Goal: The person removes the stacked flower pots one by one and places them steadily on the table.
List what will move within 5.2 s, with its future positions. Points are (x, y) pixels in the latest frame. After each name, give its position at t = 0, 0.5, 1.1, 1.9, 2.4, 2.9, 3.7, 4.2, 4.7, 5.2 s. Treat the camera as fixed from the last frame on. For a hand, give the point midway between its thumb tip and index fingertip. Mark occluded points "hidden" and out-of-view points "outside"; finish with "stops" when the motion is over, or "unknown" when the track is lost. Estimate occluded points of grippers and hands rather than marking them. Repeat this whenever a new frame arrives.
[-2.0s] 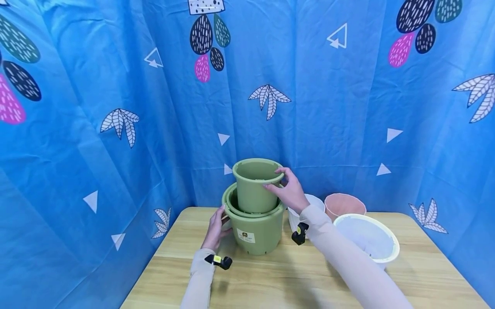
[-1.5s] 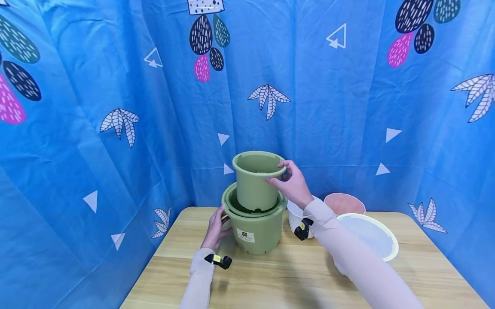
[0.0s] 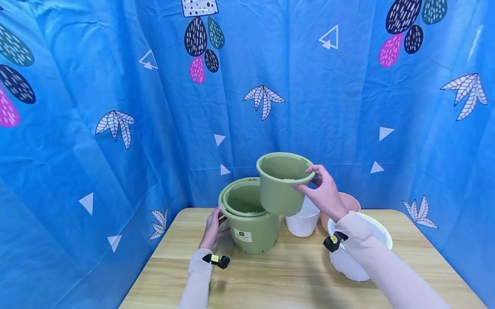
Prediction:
small green flower pot: (284, 183) (296, 190) (305, 195) (307, 216) (308, 224) (307, 230) (307, 242) (305, 239) (303, 241) (301, 240)
right hand: (298, 178) (311, 188) (323, 195) (323, 218) (320, 230) (318, 238) (316, 246) (312, 250) (308, 252) (305, 247)

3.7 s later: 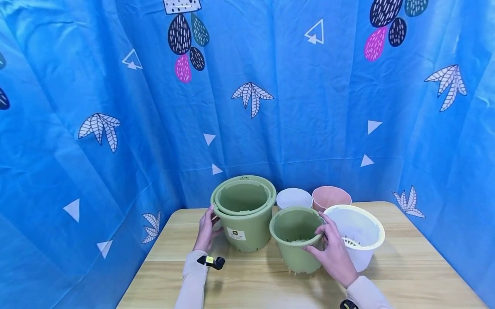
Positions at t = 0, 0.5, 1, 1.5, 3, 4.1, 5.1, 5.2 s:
right hand: (307, 241) (304, 246) (300, 248) (297, 243) (252, 204) (237, 213) (237, 206) (238, 206)

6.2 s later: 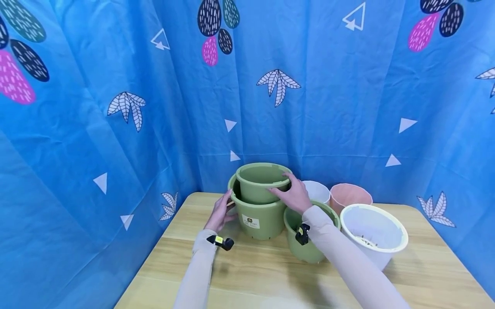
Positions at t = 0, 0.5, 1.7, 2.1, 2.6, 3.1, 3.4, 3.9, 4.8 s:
medium green flower pot: (263, 184) (263, 184) (263, 175) (263, 171) (264, 168) (260, 172) (261, 178) (259, 197) (259, 227)
right hand: (274, 181) (274, 183) (276, 168) (278, 164) (281, 158) (281, 162) (284, 169) (287, 188) (288, 219)

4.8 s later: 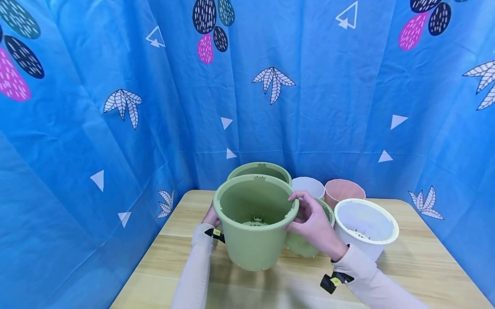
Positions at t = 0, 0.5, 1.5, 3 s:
medium green flower pot: (255, 221) (255, 242) (255, 251) (253, 242)
right hand: (283, 213) (281, 235) (277, 251) (269, 248)

